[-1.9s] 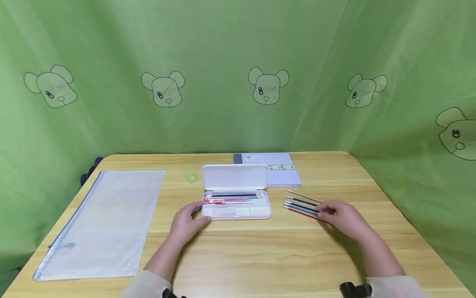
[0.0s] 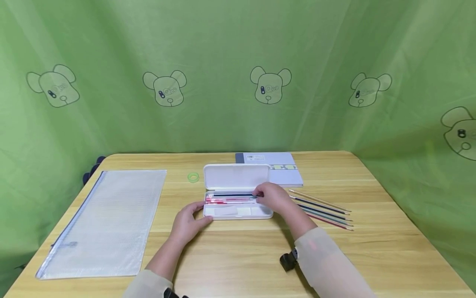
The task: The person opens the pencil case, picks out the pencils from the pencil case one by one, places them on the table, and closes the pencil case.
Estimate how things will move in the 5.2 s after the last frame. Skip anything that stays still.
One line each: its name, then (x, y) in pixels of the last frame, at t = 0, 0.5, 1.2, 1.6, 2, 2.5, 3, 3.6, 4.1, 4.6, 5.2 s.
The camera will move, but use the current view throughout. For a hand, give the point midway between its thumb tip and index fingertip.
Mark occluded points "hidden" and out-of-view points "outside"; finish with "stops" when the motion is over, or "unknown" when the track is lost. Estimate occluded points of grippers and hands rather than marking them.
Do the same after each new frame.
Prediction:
teal pencil: (236, 193) (236, 193) (237, 193) (237, 194) (242, 192) (267, 195) (295, 204) (315, 217) (317, 221) stops
right hand: (267, 197) (266, 197) (265, 196) (268, 195) (274, 195) (298, 199) (328, 211) (345, 223) (349, 227) (349, 229) (342, 222)

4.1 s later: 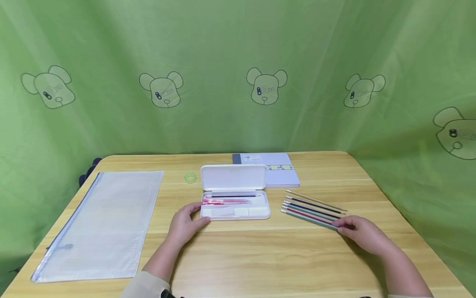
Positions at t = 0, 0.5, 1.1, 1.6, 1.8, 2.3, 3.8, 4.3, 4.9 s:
right hand: (345, 226) (345, 228) (338, 221) (316, 209) (302, 203) (278, 196) (261, 197) stops

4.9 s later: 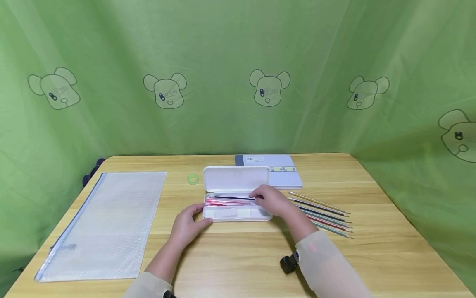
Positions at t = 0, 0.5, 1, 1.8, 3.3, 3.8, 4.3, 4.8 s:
dark blue pencil: (237, 198) (243, 196) (268, 198) (311, 216) (318, 230) stops
right hand: (264, 198) (273, 198) (297, 202) (338, 223) (342, 230) (313, 202) (287, 177) (279, 166)

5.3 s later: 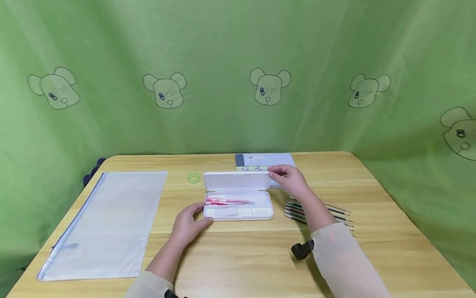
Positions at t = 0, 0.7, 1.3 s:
left hand: (221, 210) (216, 199) (220, 203)
right hand: (280, 172) (280, 192) (280, 200)

